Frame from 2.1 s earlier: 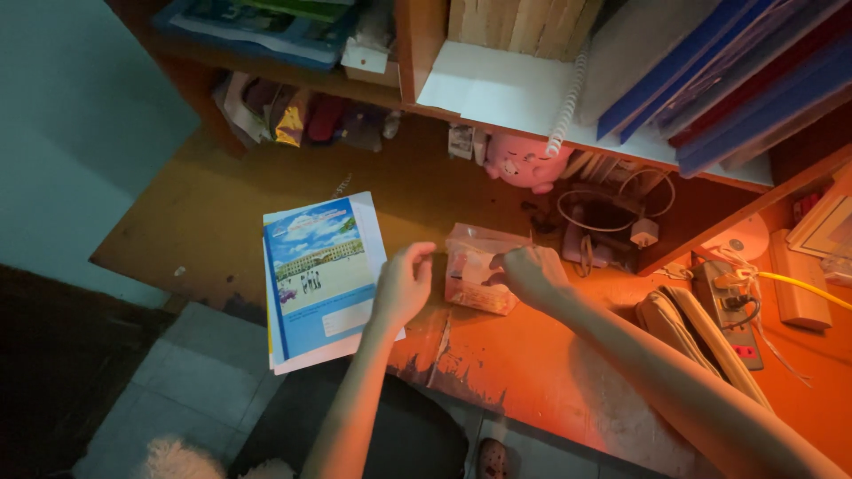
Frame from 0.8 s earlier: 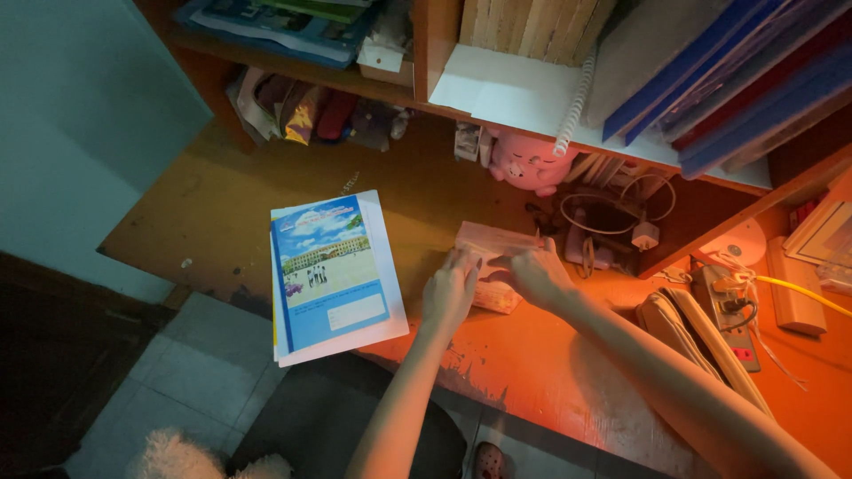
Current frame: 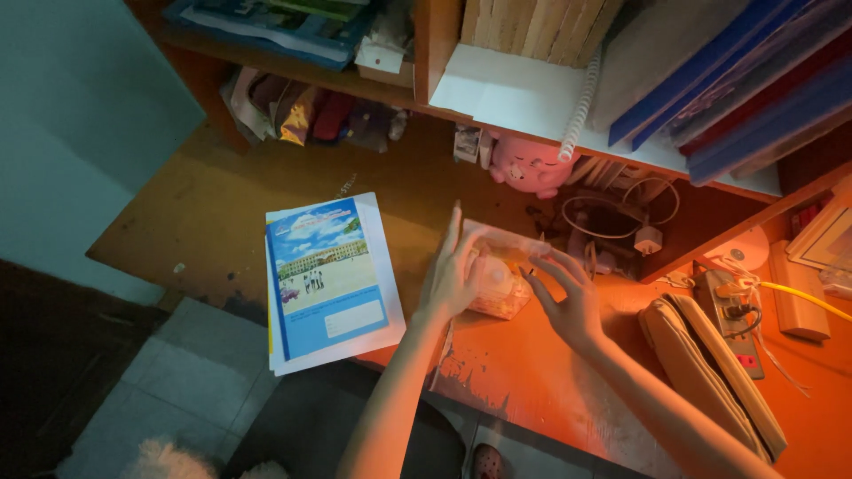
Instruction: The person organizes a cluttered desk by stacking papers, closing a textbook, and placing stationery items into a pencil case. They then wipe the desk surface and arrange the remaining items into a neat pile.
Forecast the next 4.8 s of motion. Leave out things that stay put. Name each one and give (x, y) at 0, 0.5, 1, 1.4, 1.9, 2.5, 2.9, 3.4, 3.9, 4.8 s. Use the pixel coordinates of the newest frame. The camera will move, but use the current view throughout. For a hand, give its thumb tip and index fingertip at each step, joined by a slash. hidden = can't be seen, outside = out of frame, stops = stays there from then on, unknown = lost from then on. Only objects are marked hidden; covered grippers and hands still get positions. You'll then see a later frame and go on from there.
clear plastic box with hinged lid: (497, 275) (500, 260) (495, 266) (493, 270) (494, 270) (496, 271) (497, 270) (495, 272) (496, 271) (427, 187)
left hand: (482, 255)/(488, 226) (488, 232)/(491, 197) (479, 271)/(474, 254) (463, 274)/(458, 254) (462, 274)/(466, 248) (462, 282)/(466, 253) (460, 298)/(468, 270) (461, 298)/(467, 273) (482, 286)/(481, 273) (399, 192)/(378, 192)
right hand: (531, 277)/(532, 259) (519, 286)/(515, 271) (552, 271)/(561, 249) (515, 292)/(505, 270) (517, 295)/(507, 273) (517, 304)/(507, 276) (513, 310)/(501, 283) (512, 306)/(500, 281) (509, 308)/(555, 234) (447, 219)/(471, 164)

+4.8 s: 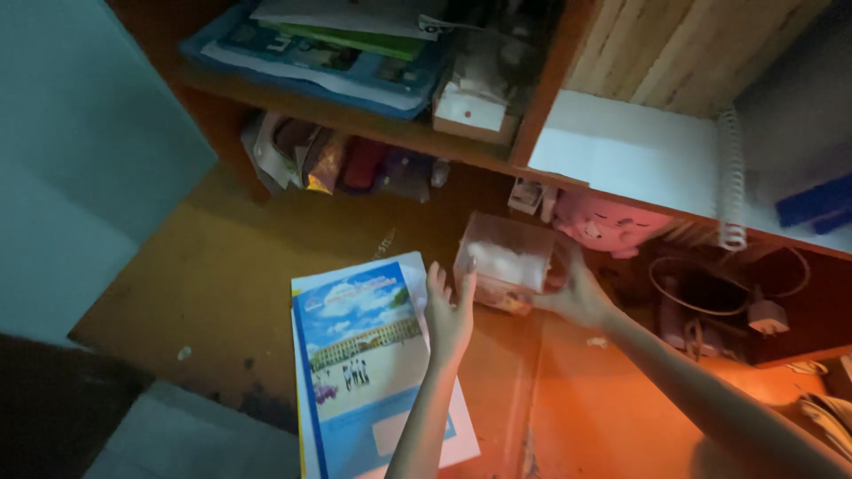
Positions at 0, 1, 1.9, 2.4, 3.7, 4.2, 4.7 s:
clear plastic box with hinged lid: (506, 263) (464, 187) (473, 183) stops
blue notebook and paper stack: (373, 377) (373, 377) (373, 377) (373, 377) (367, 374) (452, 392) (568, 433)
left hand: (471, 270)/(434, 262) (465, 171)/(423, 168) (505, 193)/(497, 171) (412, 287)/(409, 260) (325, 387)/(323, 376) (398, 426)/(406, 408) (542, 455)/(536, 440)
right hand: (524, 298)/(552, 230) (510, 283)/(517, 250) (508, 299)/(503, 261) (522, 280)/(519, 263) (430, 386)/(420, 357) (554, 356)/(496, 383) (629, 424)/(657, 440)

